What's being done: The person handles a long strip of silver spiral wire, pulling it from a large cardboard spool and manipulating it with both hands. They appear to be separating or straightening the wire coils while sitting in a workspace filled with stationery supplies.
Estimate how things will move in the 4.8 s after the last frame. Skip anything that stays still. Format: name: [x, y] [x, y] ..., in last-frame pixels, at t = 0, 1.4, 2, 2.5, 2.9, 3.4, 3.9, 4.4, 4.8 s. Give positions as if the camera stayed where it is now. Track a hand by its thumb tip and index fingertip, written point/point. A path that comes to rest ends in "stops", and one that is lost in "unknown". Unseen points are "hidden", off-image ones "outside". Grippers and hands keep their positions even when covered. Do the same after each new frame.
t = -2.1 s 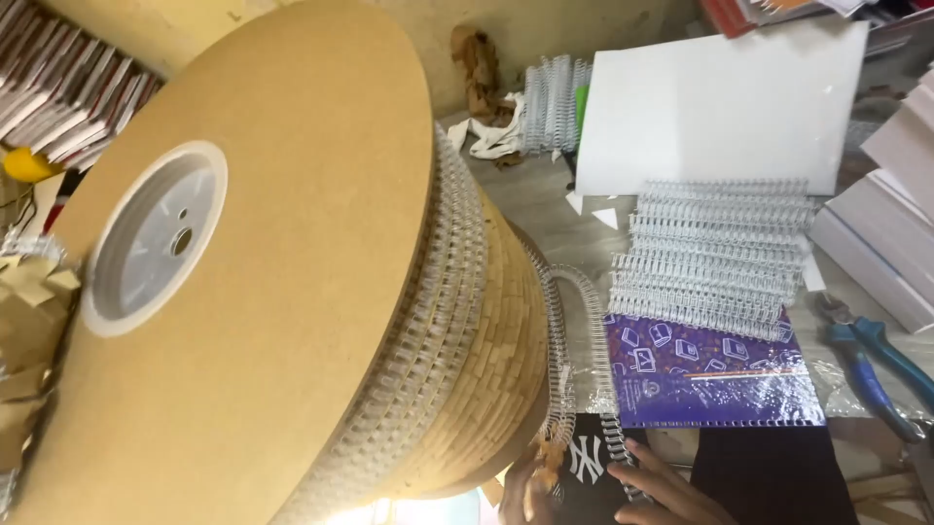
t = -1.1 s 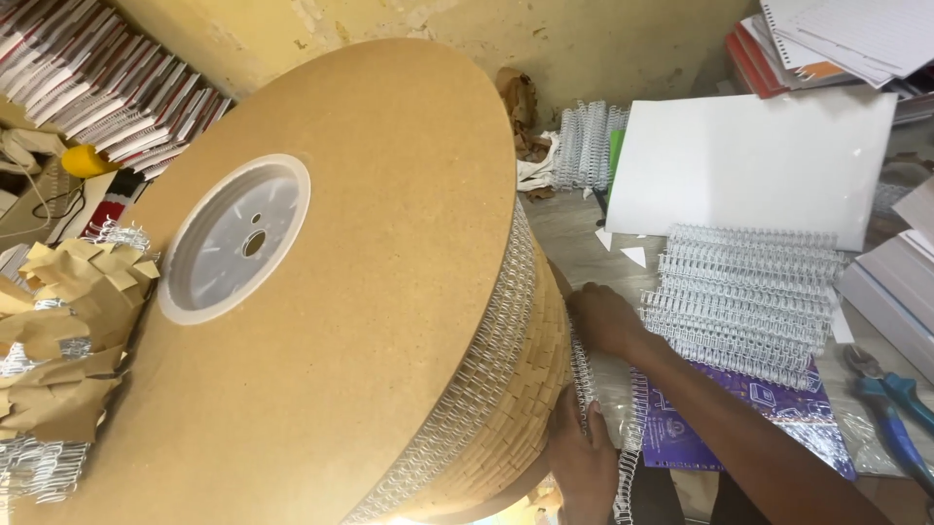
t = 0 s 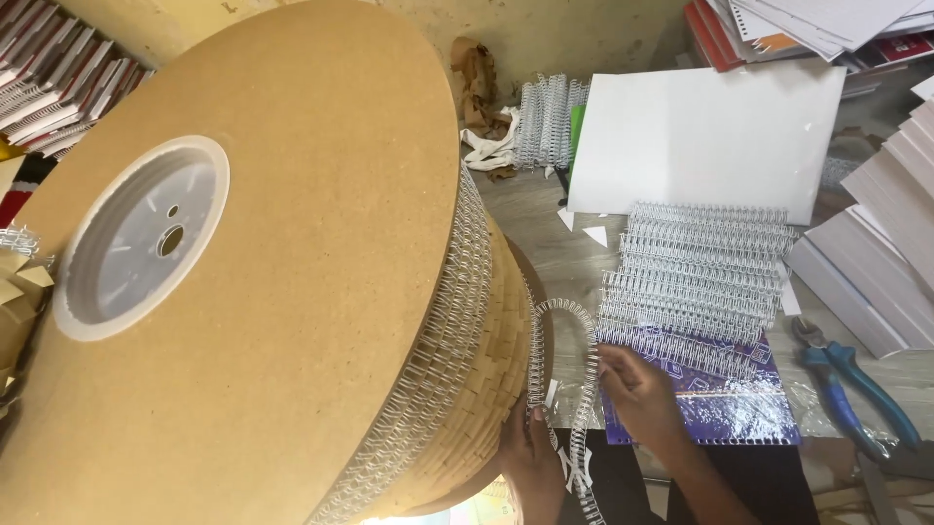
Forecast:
long silver spiral wire strip: [590, 335] [592, 319] [578, 300] [576, 301] [564, 311] [577, 319] [566, 308] [576, 305] [565, 304]
left hand: [533, 414]/[526, 391] [542, 417]/[529, 393] [551, 424]/[547, 399] [550, 424]/[535, 388] [553, 424]/[540, 397] [561, 366]/[550, 351] [544, 353]/[556, 337] [561, 365]/[549, 335] [552, 357]/[536, 336]
right hand: [602, 368]/[595, 351] [585, 329]/[580, 312] [557, 335]/[555, 283] [573, 313]/[554, 300] [553, 324]/[543, 317] [560, 334]/[552, 322] [548, 318]/[534, 310] [560, 322]/[543, 304] [550, 317]/[541, 300]

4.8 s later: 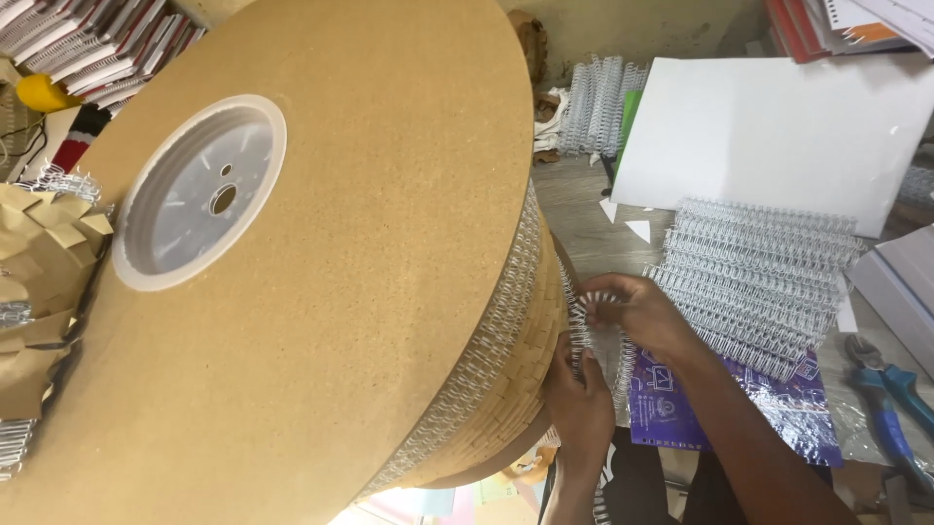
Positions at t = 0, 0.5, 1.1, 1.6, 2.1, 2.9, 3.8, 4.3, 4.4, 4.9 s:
long silver spiral wire strip: [604, 298] [608, 303] [614, 300] [627, 311] [623, 321] [631, 324] [618, 333] [613, 336] [611, 325] [589, 338]
left hand: [586, 351]/[571, 328] [581, 342]/[568, 316] [592, 371]/[589, 359] [609, 348]/[598, 330] [596, 354]/[593, 338] [592, 353]/[582, 332] [601, 366]/[592, 351] [589, 353]/[597, 342] [598, 347]/[587, 338] [586, 359]/[598, 350]
right hand: [587, 309]/[579, 292] [586, 312]/[581, 304] [592, 309]/[586, 294] [609, 321]/[599, 310] [605, 322]/[603, 327] [614, 334]/[596, 315] [599, 336]/[590, 320] [597, 340]/[582, 335] [601, 328]/[589, 322] [601, 331]/[602, 348]

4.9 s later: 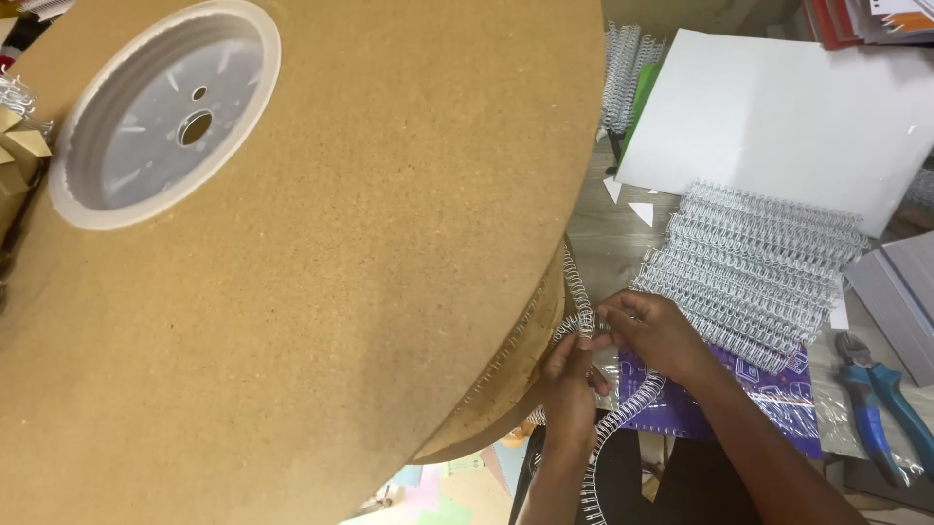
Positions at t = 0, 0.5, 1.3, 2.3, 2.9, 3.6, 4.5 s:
long silver spiral wire strip: [590, 318] [620, 309] [616, 320] [619, 313] [618, 313] [620, 326] [627, 320]
left hand: [586, 339]/[598, 331] [575, 345]/[592, 339] [583, 344]/[581, 322] [570, 341]/[589, 335] [586, 347]/[584, 324] [585, 349]/[597, 344] [593, 353]/[584, 328]
right hand: [602, 311]/[601, 329] [600, 316]/[585, 307] [598, 326]/[590, 316] [595, 326]/[585, 313] [596, 324]/[587, 304] [606, 338]/[601, 317] [604, 319]/[594, 311]

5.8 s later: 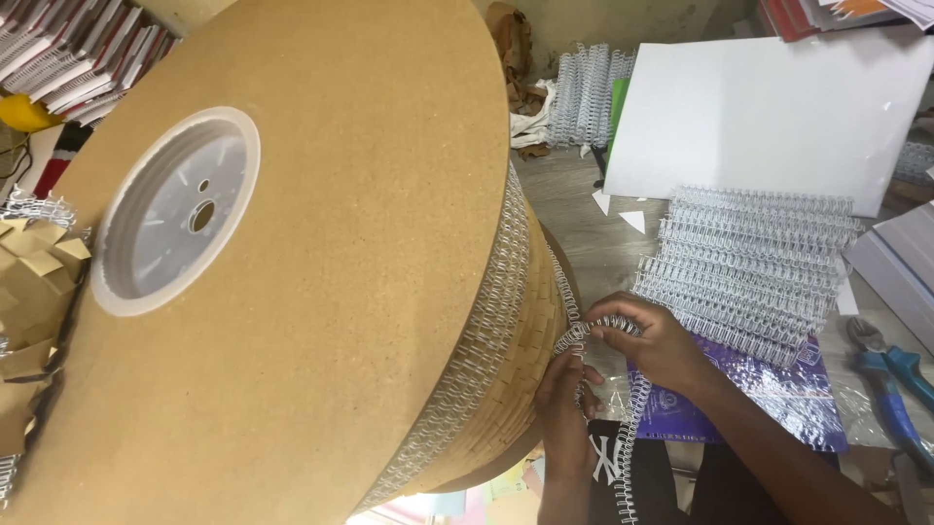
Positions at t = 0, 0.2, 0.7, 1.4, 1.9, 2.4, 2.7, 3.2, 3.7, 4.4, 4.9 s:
long silver spiral wire strip: [616, 322] [614, 320] [590, 337] [615, 323] [597, 339] [609, 330] [580, 341] [580, 332] [600, 330] [612, 329] [607, 324]
right hand: [595, 330]/[585, 320] [593, 323]/[585, 316] [598, 326]/[590, 332] [602, 326]/[590, 322] [598, 322]/[591, 330] [594, 342]/[579, 328] [607, 329]/[583, 329] [601, 330]/[584, 322] [594, 343]/[583, 322] [614, 332]/[597, 330] [601, 331]/[586, 320]

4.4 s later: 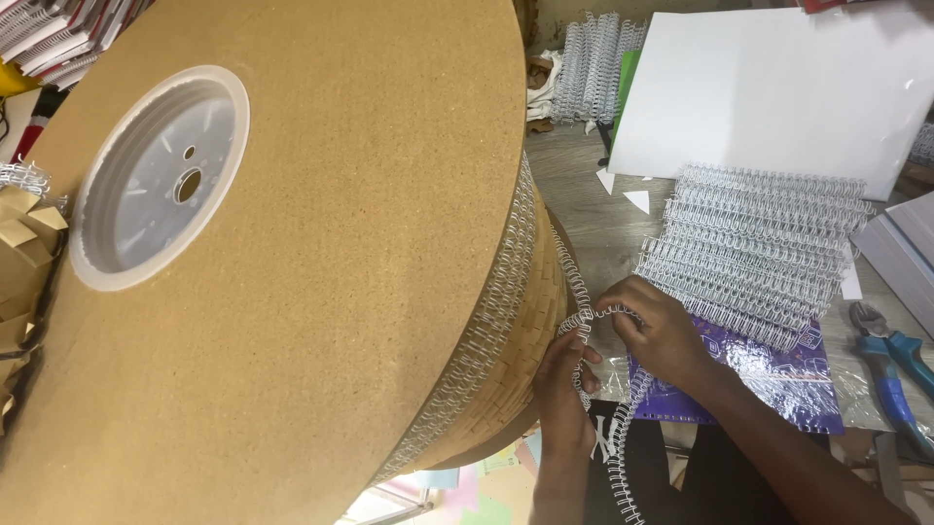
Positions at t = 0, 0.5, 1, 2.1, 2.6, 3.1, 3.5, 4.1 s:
right hand: [617, 313]/[600, 311] [604, 312]/[589, 300] [597, 317]/[592, 317] [598, 314]/[585, 300] [601, 319]/[592, 307] [603, 319]/[595, 308] [591, 316]/[589, 307] [589, 313]/[588, 305]

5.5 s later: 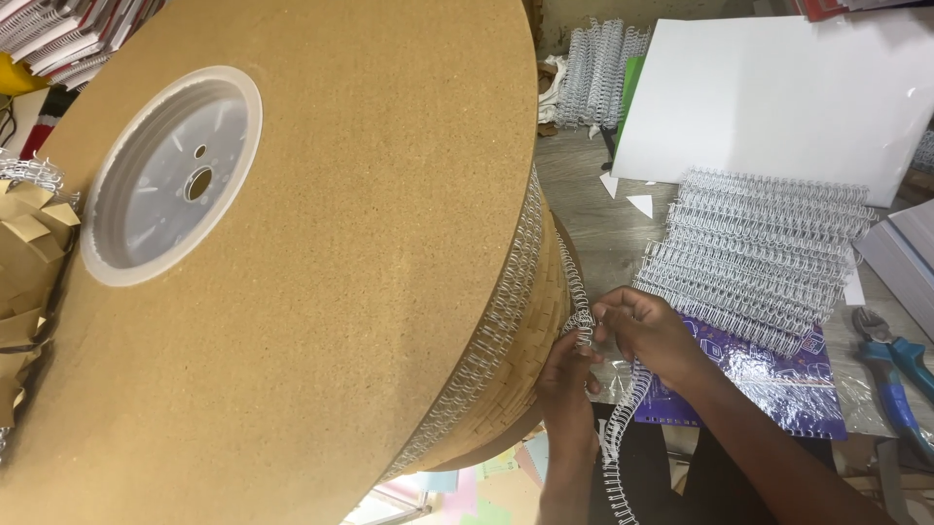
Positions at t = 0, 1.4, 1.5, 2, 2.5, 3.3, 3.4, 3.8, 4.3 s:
long silver spiral wire strip: [590, 324] [619, 324] [615, 323] [640, 318] [643, 328] [646, 330] [644, 331] [657, 337] [650, 331]
left hand: [588, 351]/[582, 331] [617, 438]/[594, 392] [581, 444]/[574, 417] [552, 435]/[534, 414] [548, 453]/[542, 431] [541, 440]/[540, 403] [538, 443]/[539, 406] [557, 455]/[574, 447] [563, 434]/[564, 457]
right hand: [597, 310]/[594, 318] [604, 332]/[603, 316] [604, 338]/[604, 315] [742, 475]/[732, 438] [713, 465]/[732, 433] [538, 435]/[553, 445] [543, 436]/[547, 453] [567, 462]/[574, 476] [576, 464]/[562, 451]

